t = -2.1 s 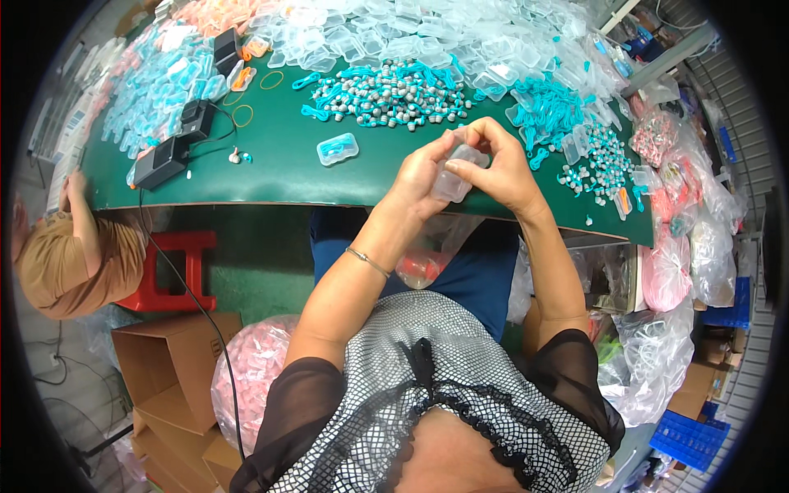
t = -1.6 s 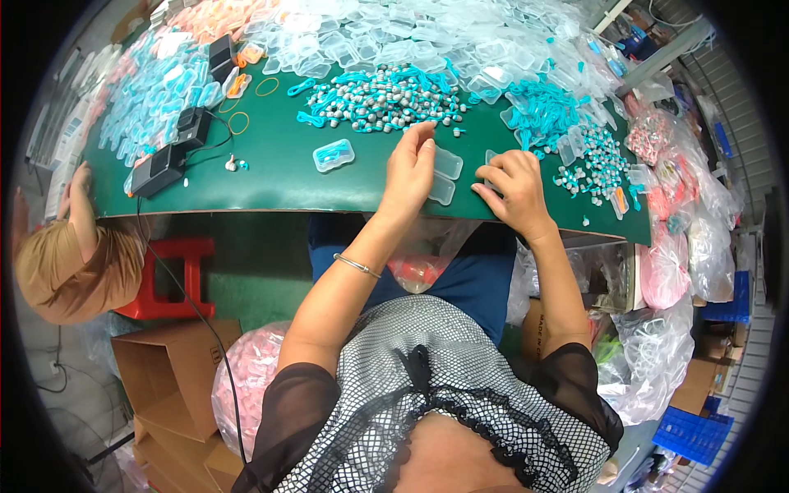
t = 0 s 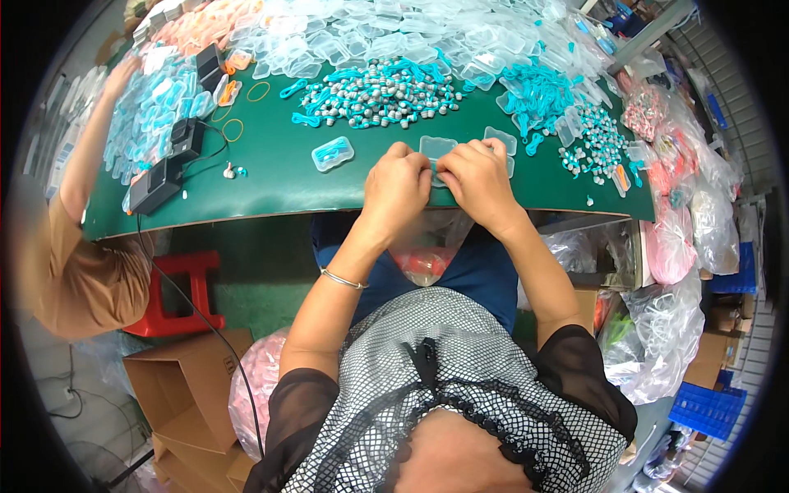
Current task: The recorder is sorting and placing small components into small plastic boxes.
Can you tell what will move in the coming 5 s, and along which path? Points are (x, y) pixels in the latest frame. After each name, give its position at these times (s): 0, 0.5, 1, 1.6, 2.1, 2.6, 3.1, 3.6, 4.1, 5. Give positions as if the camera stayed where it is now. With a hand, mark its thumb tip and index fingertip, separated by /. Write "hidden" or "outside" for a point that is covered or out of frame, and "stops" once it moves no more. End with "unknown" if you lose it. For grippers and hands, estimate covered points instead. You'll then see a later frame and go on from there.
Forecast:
clear plastic box: (436, 160) (442, 162) (436, 160) (444, 159) (437, 160) (436, 163) (436, 161) (438, 168) (409, 172) (359, 170)
coiled teal cord: hidden hidden hidden (500, 74) (498, 87) (435, 167) (436, 167) (437, 169) hidden hidden
left hand: (426, 171)/(425, 166) (432, 188)/(428, 157) (431, 190)/(421, 160) (441, 189)/(430, 160) (435, 190)/(422, 164) (434, 195)/(422, 166) (432, 188)/(420, 160) (431, 182)/(427, 156) (404, 187)/(395, 170) (427, 110)/(423, 111)
right hand: (442, 175)/(444, 170) (490, 122)/(488, 116) (471, 84)/(464, 78) (504, 72)/(502, 67) (505, 86)/(498, 76) (450, 169)/(442, 156) (450, 146)/(442, 130) (448, 182)/(445, 161) (419, 188)/(410, 161) (516, 164)/(516, 152)

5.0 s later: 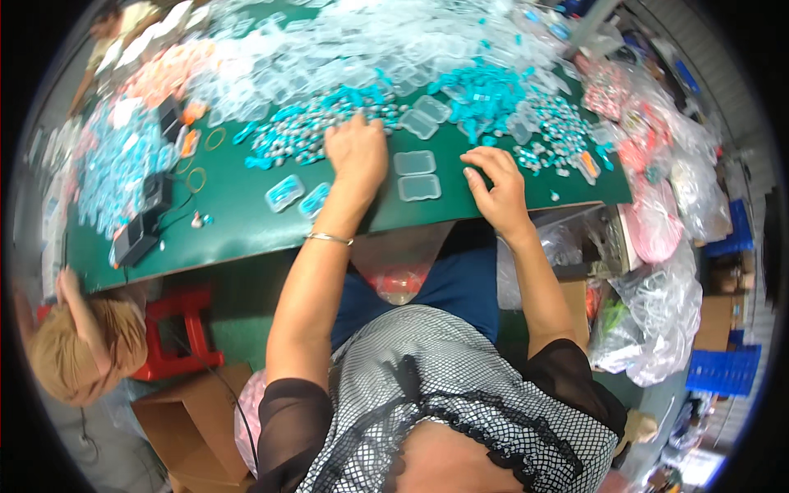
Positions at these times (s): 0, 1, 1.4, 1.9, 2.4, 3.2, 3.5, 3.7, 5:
clear plastic box: (417, 175) (417, 175) (417, 175) (410, 173) (408, 176) (406, 182) (411, 186) (413, 192) hidden
coiled teal cord: (471, 131) (471, 131) (471, 131) (471, 131) (477, 152) (396, 191) (398, 195) (397, 196) hidden
left hand: (375, 132)/(371, 133) (381, 190)/(383, 185) (381, 192)/(377, 184) (414, 187)/(413, 180) (414, 203)/(405, 171) (413, 212)/(404, 181) (419, 210)/(408, 164) (414, 202)/(412, 176) (379, 166)/(377, 158)
right hand: (468, 171)/(466, 159) (509, 161)/(507, 155) (495, 169)/(490, 165) (429, 188)/(431, 182) (491, 150)/(483, 141) (428, 174)/(422, 161) (434, 175)/(432, 157) (431, 201)/(425, 180) (508, 142)/(507, 136)

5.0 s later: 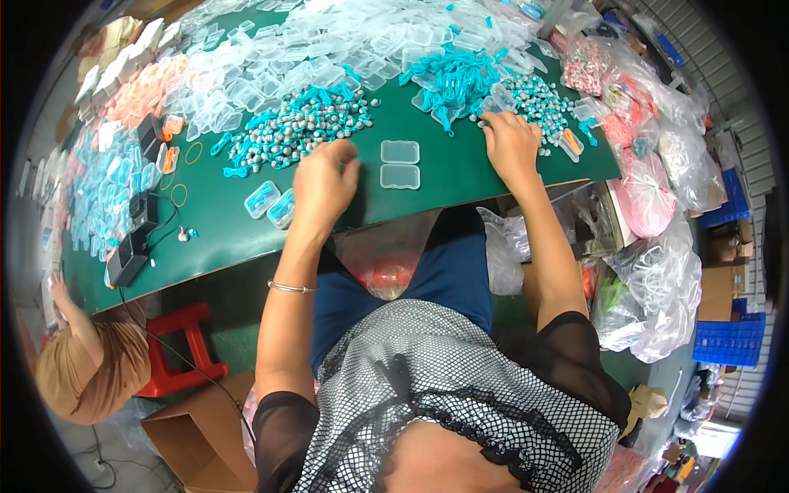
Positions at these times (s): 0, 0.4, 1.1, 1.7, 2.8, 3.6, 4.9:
clear plastic box: (399, 164) (400, 164) (402, 164) (405, 168) (407, 172) (387, 177) hidden
clear plastic box: hidden hidden hidden (429, 107) (429, 107) (429, 107) (403, 174)
coiled teal cord: hidden hidden (445, 121) (406, 170) (408, 177) hidden hidden
left hand: (355, 163)/(352, 155) (394, 180)/(391, 172) (393, 185)/(385, 157) (399, 194)/(390, 167) (401, 194)/(390, 146) (383, 191)/(375, 179) (377, 171)/(377, 156)
right hand: (485, 126)/(484, 120) (425, 168)/(426, 164) (439, 130)/(447, 122) (423, 168)/(419, 158) (419, 159)/(416, 146) (415, 158)/(412, 139) (411, 162)/(403, 154)

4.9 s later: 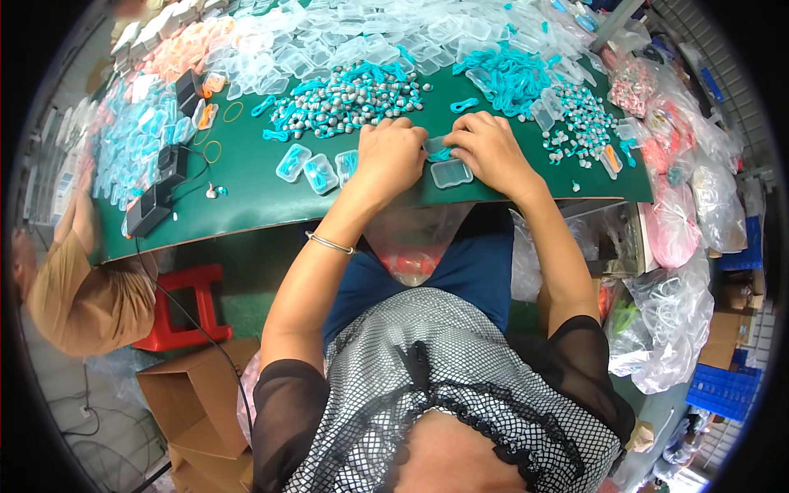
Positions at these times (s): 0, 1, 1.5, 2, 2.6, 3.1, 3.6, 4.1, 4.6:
coiled teal cord: (440, 154) (447, 150) (447, 150) (447, 150) (450, 149) (455, 153) (452, 165) stops
left hand: (420, 154)/(421, 140) (419, 167)/(423, 155) (437, 184)/(435, 175) (449, 177)/(442, 175) (451, 187)/(442, 155) (451, 187)/(447, 179) (449, 188)/(441, 171) (444, 187)/(441, 175) (448, 174)/(444, 173)
right hand: (455, 151)/(449, 142) (557, 158)/(557, 152) (517, 164)/(520, 162) (466, 174)/(470, 170) (461, 152)/(454, 140) (470, 161)/(468, 148) (468, 170)/(468, 161) stops

